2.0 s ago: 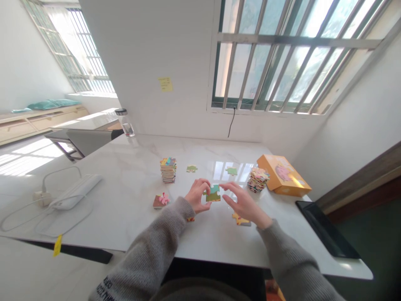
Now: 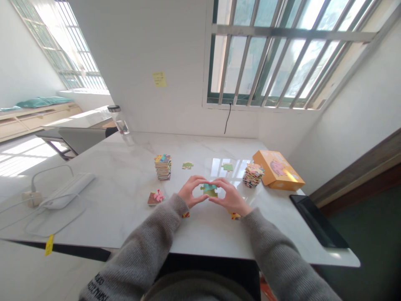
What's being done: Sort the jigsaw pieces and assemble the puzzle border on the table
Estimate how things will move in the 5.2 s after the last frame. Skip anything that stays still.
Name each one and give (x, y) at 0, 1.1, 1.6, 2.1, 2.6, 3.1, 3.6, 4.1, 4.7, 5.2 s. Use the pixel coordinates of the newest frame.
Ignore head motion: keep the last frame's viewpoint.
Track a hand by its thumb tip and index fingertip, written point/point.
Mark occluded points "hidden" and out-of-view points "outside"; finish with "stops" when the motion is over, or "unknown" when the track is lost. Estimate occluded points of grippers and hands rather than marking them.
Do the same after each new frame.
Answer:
green and teal jigsaw piece: (210, 190) (212, 185) (213, 192) (211, 191) (210, 190) (198, 207) (196, 209) stops
left hand: (208, 195)/(209, 183) (207, 194)/(208, 183) (209, 200)/(208, 189) (209, 199)/(205, 192) (205, 192)/(203, 180) (179, 208)/(186, 202) (183, 216)/(189, 211) (183, 217)/(190, 210) (162, 172)/(166, 166) (158, 162)/(162, 160)
right hand: (210, 198)/(208, 185) (221, 181)/(216, 177) (217, 185)/(214, 183) (211, 198)/(207, 185) (210, 198)/(209, 184) (200, 215)/(196, 207) (196, 217)/(193, 209) (196, 218)/(191, 211) (204, 205)/(198, 192) (206, 203)/(199, 190)

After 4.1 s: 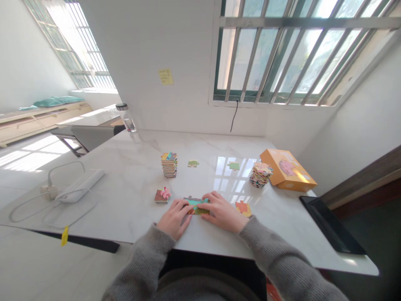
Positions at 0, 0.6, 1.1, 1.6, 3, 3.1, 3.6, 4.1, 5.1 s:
grey, blue and yellow jigsaw piece: (169, 156) (169, 156) (169, 155) (168, 156) (200, 171) (207, 176) (214, 184) (225, 190) (219, 180)
left hand: (189, 215)/(196, 208) (169, 170)/(172, 164) (164, 160)/(168, 158) (166, 161)/(168, 158) (196, 176)/(195, 171) (203, 181)/(203, 177) (210, 187)/(210, 182) (220, 196)/(221, 192) (215, 186)/(214, 182)
right hand: (202, 216)/(197, 209) (210, 203)/(204, 190) (212, 202)/(205, 188) (213, 201)/(207, 185) (219, 193)/(215, 179) (221, 191)/(217, 177) (223, 189)/(220, 177) (228, 181)/(224, 175) (231, 183)/(228, 173)

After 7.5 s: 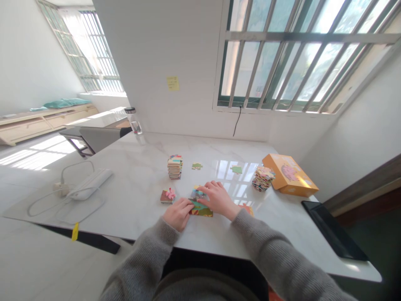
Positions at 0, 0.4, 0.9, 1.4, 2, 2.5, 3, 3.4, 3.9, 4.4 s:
orange and brown jigsaw piece: hidden hidden hidden (214, 189) (216, 190) (217, 191) (221, 188) (220, 179) (214, 183) (219, 181)
left hand: (187, 211)/(197, 208) (186, 211)/(196, 208) (186, 213)/(195, 208) (187, 211)/(195, 208) (207, 201)/(212, 191) (214, 196)/(214, 189) (217, 194)/(218, 182) (217, 188)/(214, 176) (217, 192)/(217, 176) (213, 185)/(214, 182)
right hand: (198, 200)/(198, 191) (197, 199)/(195, 193) (197, 197)/(195, 194) (218, 186)/(213, 180) (221, 195)/(216, 186) (222, 195)/(216, 187) (224, 182)/(221, 174) (229, 176)/(223, 174) (219, 184)/(217, 177) (224, 179)/(222, 176)

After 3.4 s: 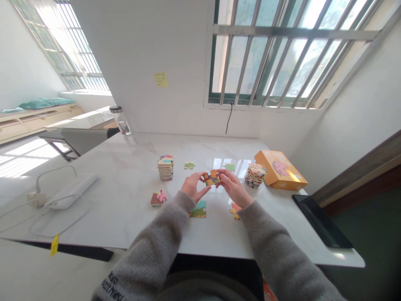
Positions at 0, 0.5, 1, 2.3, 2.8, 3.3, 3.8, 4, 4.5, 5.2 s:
orange and brown jigsaw piece: (212, 178) (206, 183) (211, 180) (212, 186) (207, 184) (205, 183) (199, 184) (194, 183) (190, 181) (189, 183)
left hand: (209, 187)/(206, 175) (209, 192)/(209, 175) (205, 185)/(207, 182) (206, 195)/(209, 189) (201, 192)/(202, 185) (181, 186)/(189, 177) (183, 204)/(188, 199) (185, 201)/(187, 200) (185, 201)/(188, 200) (184, 203)/(189, 197)
right hand: (221, 175)/(215, 173) (211, 184)/(209, 176) (216, 178)/(214, 175) (218, 189)/(213, 168) (212, 192)/(208, 178) (211, 190)/(207, 180) (205, 191)/(201, 183) (200, 189)/(195, 182) (194, 186)/(189, 183) (195, 189)/(188, 187)

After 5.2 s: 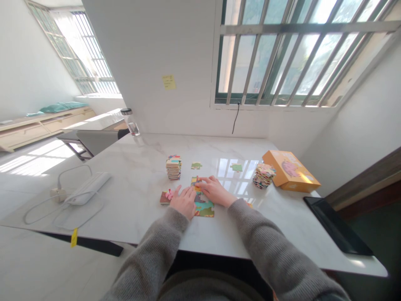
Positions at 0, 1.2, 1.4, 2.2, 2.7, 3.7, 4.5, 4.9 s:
green treetop jigsaw piece: (196, 166) (196, 165) (196, 167) (197, 174) stops
left hand: (191, 202)/(197, 196) (191, 203)/(196, 197) (191, 203)/(196, 197) (192, 203)/(197, 194) (193, 203)/(197, 195) (191, 202)/(198, 194) (172, 165)/(174, 160) (171, 166)/(173, 161)
right hand: (202, 189)/(195, 186) (199, 168)/(197, 166) (199, 169)/(199, 168) (200, 177)/(196, 173) (199, 182)/(194, 177) (230, 188)/(223, 188) (230, 191)/(221, 189) (228, 191)/(221, 187)

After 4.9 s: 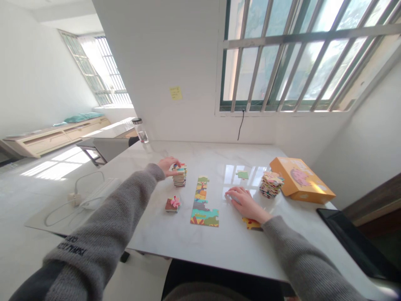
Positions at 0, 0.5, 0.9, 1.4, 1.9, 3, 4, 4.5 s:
pink and teal jigsaw piece: (179, 166) (208, 182) (229, 197) (232, 192) (234, 188) (230, 188) (230, 189) (224, 187)
left hand: (177, 173)/(179, 168) (203, 189)/(205, 181) (226, 206)/(226, 198) (226, 202)/(228, 195) (224, 192)/(229, 189) (229, 197)/(229, 185) (206, 183)/(209, 173) (204, 191)/(206, 186)
right hand: (234, 199)/(226, 195) (234, 199)/(226, 194) (239, 194)/(232, 183) (239, 188)/(233, 181) (238, 189)/(234, 180) (236, 190)/(235, 189) (235, 196)/(231, 191) (227, 191)/(222, 187)

